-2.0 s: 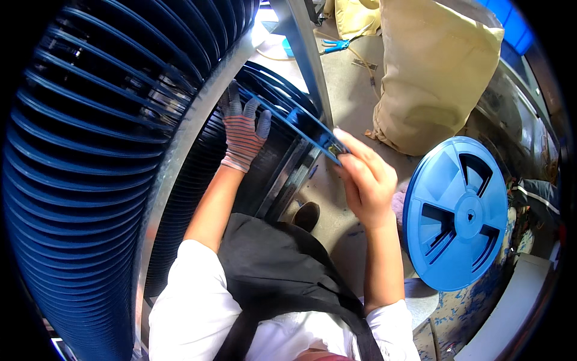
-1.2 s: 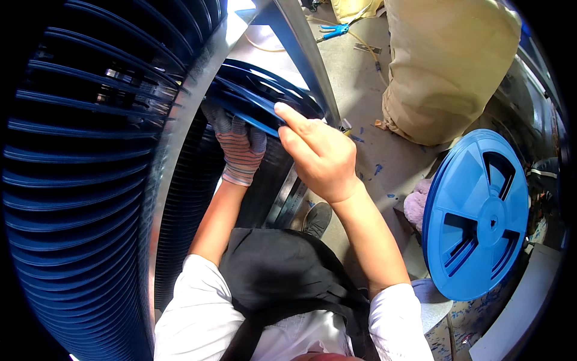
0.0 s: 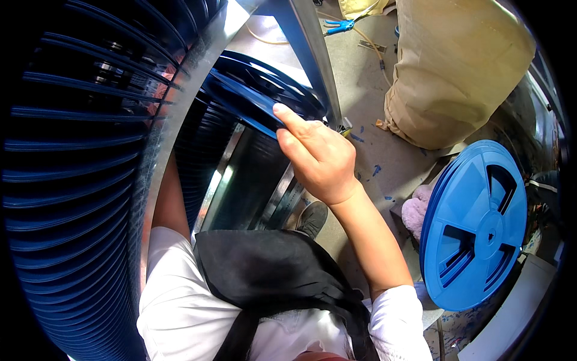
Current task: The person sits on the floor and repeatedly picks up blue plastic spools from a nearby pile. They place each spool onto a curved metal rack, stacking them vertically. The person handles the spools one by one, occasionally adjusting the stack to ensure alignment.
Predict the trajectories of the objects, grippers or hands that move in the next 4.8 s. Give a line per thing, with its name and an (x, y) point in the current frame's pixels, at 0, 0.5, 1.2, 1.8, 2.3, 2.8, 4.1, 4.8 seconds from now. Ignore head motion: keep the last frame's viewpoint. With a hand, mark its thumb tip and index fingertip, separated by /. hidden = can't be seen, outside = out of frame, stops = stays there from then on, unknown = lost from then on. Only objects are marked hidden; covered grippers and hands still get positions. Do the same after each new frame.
blue plastic spool: (247, 103) (261, 111) stops
left hand: (156, 99)/(149, 94) (200, 119)/(188, 107) (287, 130)/(280, 115) (274, 123)/(271, 107) (267, 118)/(259, 99) (249, 94)/(254, 95) (369, 183)/(371, 166) (376, 203)/(379, 184)
right hand: (288, 140)/(285, 134) (295, 152)/(313, 113) (308, 162)/(338, 136) (318, 208)/(345, 177) (305, 269)/(321, 239) (431, 313)/(495, 311) (410, 281)/(428, 268) (434, 285)/(448, 272)

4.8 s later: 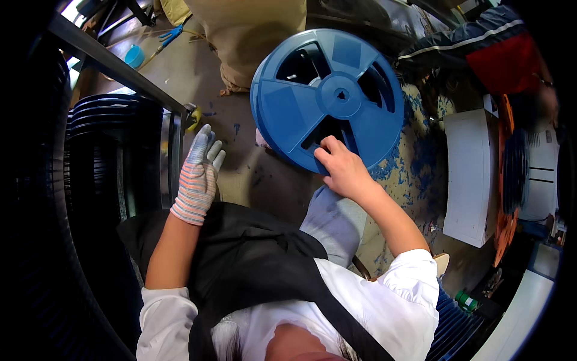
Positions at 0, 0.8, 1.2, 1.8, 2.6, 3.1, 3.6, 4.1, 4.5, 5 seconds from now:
stack of blue plastic spools: (335, 97) (337, 95) (338, 97) (337, 101) (395, 70) (390, 97) (331, 102) (325, 119) (329, 123) (322, 119)
left hand: (200, 136)/(209, 126) (213, 145)/(222, 133) (212, 144)/(223, 134) (219, 143)/(233, 132) (232, 138)/(243, 131) (235, 122)/(250, 124) (237, 109)/(261, 110) (241, 102)/(263, 106) (261, 107)/(271, 96) (255, 105)/(271, 95)
right hand: (322, 176)/(320, 155) (326, 172)/(324, 140) (332, 176)/(336, 159) (317, 174)/(317, 161) (372, 147)/(382, 128) (483, 202)/(468, 193) (403, 162)/(388, 158) (382, 171)/(366, 160) (376, 172)/(364, 166) (369, 167)/(358, 167)

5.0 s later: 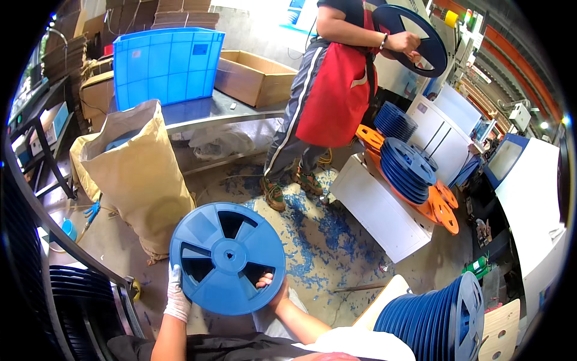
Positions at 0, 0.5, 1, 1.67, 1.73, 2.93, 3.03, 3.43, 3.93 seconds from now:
right hand: (284, 270)/(276, 275) (284, 269)/(274, 272) (284, 268)/(272, 268) (283, 268)/(266, 267) stops

